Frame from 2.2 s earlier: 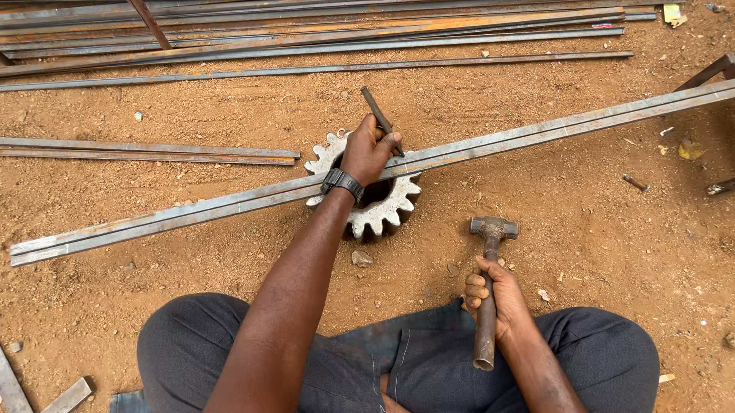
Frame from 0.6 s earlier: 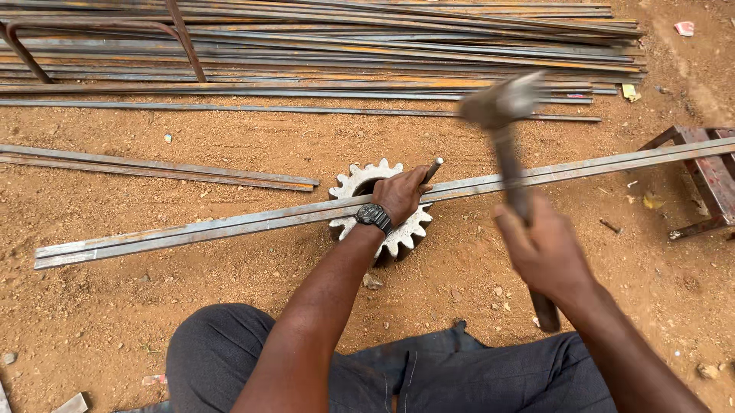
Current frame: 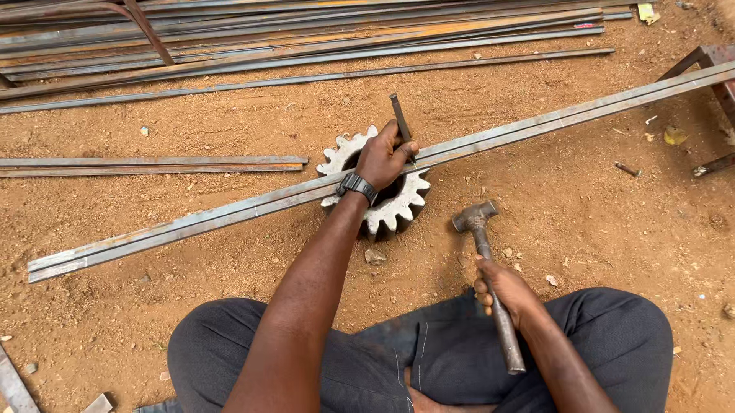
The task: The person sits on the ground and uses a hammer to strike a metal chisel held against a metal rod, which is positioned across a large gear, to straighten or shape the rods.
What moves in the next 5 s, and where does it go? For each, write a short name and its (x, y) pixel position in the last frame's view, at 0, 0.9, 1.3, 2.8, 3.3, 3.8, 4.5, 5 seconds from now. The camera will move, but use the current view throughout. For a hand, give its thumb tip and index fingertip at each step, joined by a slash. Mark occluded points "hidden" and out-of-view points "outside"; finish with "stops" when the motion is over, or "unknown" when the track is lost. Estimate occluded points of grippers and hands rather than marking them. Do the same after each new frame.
metal-handled hammer: (490, 275) (488, 276) (539, 221) (494, 267) stops
slim dark metal chisel: (402, 125) (409, 130) (419, 142) (371, 147) (248, 175) (250, 142) (383, 113) (386, 113)
pair of long square steel rods: (396, 166) (396, 166) (396, 166) (384, 161) (359, 163) (368, 165) stops
left hand: (414, 145)/(409, 137) (418, 151)/(411, 138) (423, 157)/(416, 142) (364, 173)/(360, 160) (250, 203)/(237, 190) (268, 183)/(267, 156) (397, 129)/(391, 126) (401, 131)/(391, 130)
right hand: (478, 260)/(479, 276) (479, 262)/(476, 276) (531, 245)/(520, 260) (486, 254)/(483, 260) (484, 255)/(472, 256) (486, 254)/(474, 254) (484, 253)/(482, 261) (485, 256)/(481, 263)

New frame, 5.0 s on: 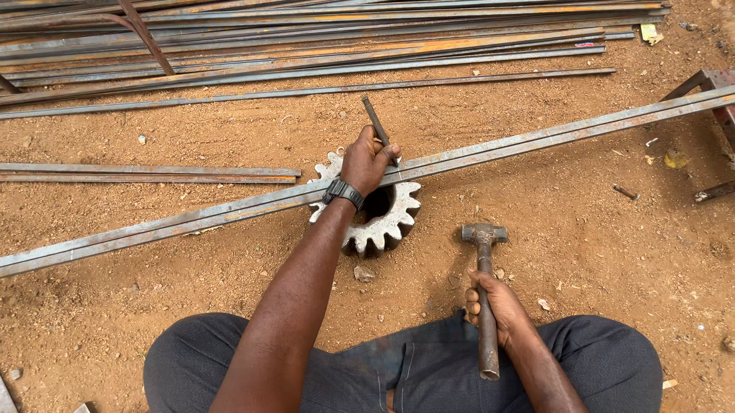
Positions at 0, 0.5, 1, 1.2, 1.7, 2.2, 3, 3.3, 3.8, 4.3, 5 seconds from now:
metal-handled hammer: (486, 288) (492, 258) (470, 188) (492, 254) (484, 289) (497, 266) (495, 249) (479, 282) (471, 282) (468, 281) (438, 286)
slim dark metal chisel: (379, 127) (402, 144) (403, 143) (391, 129) (394, 133) (405, 141) (375, 122) (308, 138) (277, 180) (152, 195) (255, 175)
pair of long square steel rods: (367, 180) (367, 180) (367, 180) (367, 180) (367, 180) (367, 180) (367, 180) (351, 175) (346, 178) (322, 177) (299, 192)
left hand: (394, 146)/(384, 144) (405, 157)/(399, 148) (406, 158)/(398, 151) (402, 146)/(397, 141) (404, 155)/(397, 146) (408, 160)/(403, 146) (388, 137)/(384, 133) (307, 177)/(304, 161) (259, 203)/(263, 193) (148, 228)/(145, 215) (254, 222)/(241, 193)
right hand: (478, 274)/(474, 281) (482, 264)/(480, 279) (453, 198)/(461, 210) (473, 252)/(481, 270) (473, 275)/(474, 290) (488, 266)/(482, 284) (482, 249)/(484, 265) (463, 279)/(464, 283) (456, 278)/(461, 282) (449, 276)/(457, 277) (510, 162)/(517, 132)

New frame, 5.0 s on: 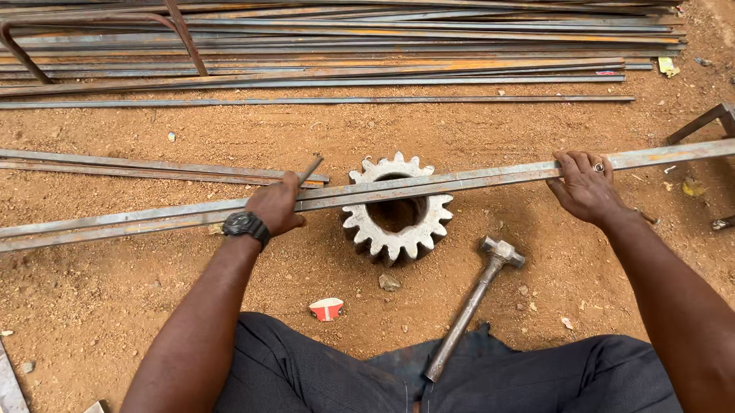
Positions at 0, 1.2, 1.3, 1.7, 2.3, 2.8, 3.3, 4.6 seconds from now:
metal-handled hammer: (473, 301) (473, 301) (473, 301) (473, 301) (473, 301) (473, 301) (471, 299) (494, 292)
slim dark metal chisel: (305, 174) (199, 197) (202, 199) (203, 197) (201, 194) (198, 198) (281, 137) (335, 159)
pair of long square steel rods: (345, 195) (301, 210) stops
left hand: (300, 220)/(290, 191) (188, 235)/(191, 216) (188, 236)/(191, 215) (188, 236)/(191, 215) (192, 237)/(194, 215) (195, 241)/(193, 219) (312, 160)/(301, 148) (347, 172)/(344, 173)
right hand: (548, 183)/(556, 155) (509, 190)/(512, 163) (511, 190)/(516, 164) (509, 190)/(520, 166) (509, 187)/(522, 170) (504, 186)/(513, 161) (452, 310)/(474, 305) (485, 289)/(481, 282)

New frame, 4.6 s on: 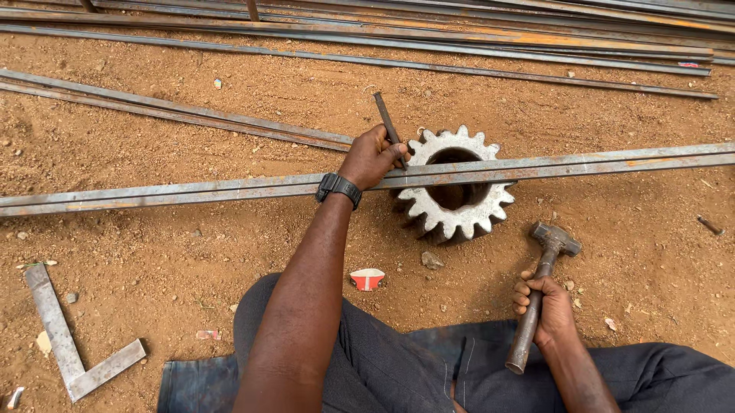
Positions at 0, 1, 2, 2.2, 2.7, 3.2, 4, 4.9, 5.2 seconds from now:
metal-handled hammer: (539, 287) outside (506, 289) (506, 290) (503, 289) outside (581, 290) hidden hidden
slim dark metal chisel: (390, 130) (409, 145) (392, 139) (391, 141) (396, 142) (410, 159) (359, 133) (364, 107) (337, 97)
pair of long square steel rods: (362, 181) (362, 181) (362, 181) (362, 181) (362, 181) (362, 181) (364, 181) (350, 136) (375, 138)
left hand: (403, 145)/(398, 146) (411, 161)/(403, 153) (403, 160)/(404, 154) (403, 163)/(404, 155) (407, 165)/(404, 157) (409, 172)/(405, 165) (357, 189)/(342, 141) (344, 140)/(353, 118) (328, 106)/(329, 91)
right hand: (531, 283)/(526, 275) (713, 211)/(685, 200) (488, 280)/(498, 289) (490, 280)/(497, 291) (489, 280)/(496, 291) (656, 247)/(615, 253) (569, 291)/(585, 280) (495, 114)/(497, 75) (570, 167)/(583, 142)

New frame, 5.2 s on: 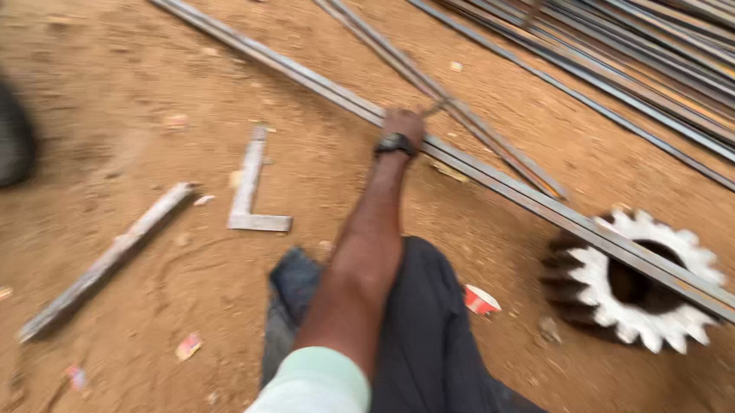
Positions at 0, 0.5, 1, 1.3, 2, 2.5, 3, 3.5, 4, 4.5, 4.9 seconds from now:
metal-handled hammer: hidden (601, 314) (601, 314) (601, 314) (601, 314) (601, 314) (596, 318) (641, 338) (578, 318) stops
slim dark metal chisel: (430, 111) (428, 149) (422, 151) (404, 145) (412, 152) (411, 150) (445, 144) (450, 154) (447, 158) (448, 159) (453, 160)
pair of long square steel rods: (459, 162) (377, 166) (384, 171) (381, 170) (377, 173) (379, 170) (370, 169) stops
left hand: (418, 118)/(422, 104) (400, 186)/(405, 159) (388, 184)/(399, 164) (372, 176)/(380, 156) (377, 172)/(388, 154) (389, 191)/(392, 160) (465, 156)/(457, 151) (461, 173)/(456, 168) (459, 178)/(455, 174) (459, 179)/(454, 174) (464, 182)/(459, 174)
right hand: (650, 238)/(666, 215) (622, 226)/(627, 194) (618, 232)/(615, 202) (599, 231)/(601, 202) (604, 230)/(626, 222) (613, 229)/(629, 206) (571, 321)/(578, 325) (609, 331)/(606, 333) (544, 323)/(541, 322) (543, 324)/(539, 322) (543, 315)/(547, 330)

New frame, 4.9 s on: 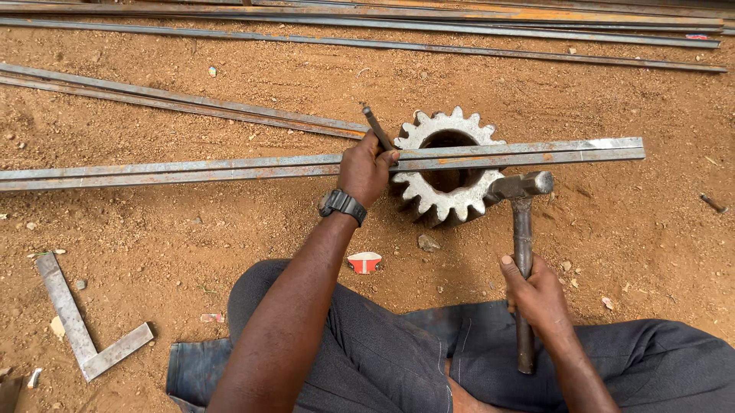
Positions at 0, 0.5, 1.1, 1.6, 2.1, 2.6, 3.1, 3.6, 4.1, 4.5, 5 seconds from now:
metal-handled hammer: (523, 258) (562, 179) (507, 236) (493, 255) (492, 256) (493, 255) (514, 183) (500, 150) (671, 262) (616, 254) (616, 254)
slim dark metal chisel: (380, 133) (398, 138) (383, 119) (375, 111) (379, 113) (381, 111) (404, 119) (398, 121) (383, 110) (359, 131) (330, 129)
pair of long square steel rods: (319, 165) (319, 165) (319, 165) (319, 165) (319, 165) (319, 165) (319, 165) (319, 165) (325, 163) (338, 161) (314, 159)
left hand: (396, 152)/(390, 145) (398, 151)/(392, 143) (393, 136)/(390, 132) (393, 130)/(388, 129) (395, 134)/(389, 131) (396, 133)/(391, 130) (405, 136)/(397, 128) (394, 135)/(391, 127) (377, 162)/(370, 133) (351, 178)/(340, 145) (307, 169)/(313, 148)
right hand: (504, 261)/(512, 275) (563, 219)/(555, 224) (496, 225)/(507, 248) (484, 253)/(491, 274) (483, 253)/(488, 274) (482, 253)/(488, 274) (520, 203)/(521, 227) (496, 145)/(506, 176) (660, 273)/(686, 267) (620, 172)/(620, 137) (590, 166)/(585, 139)

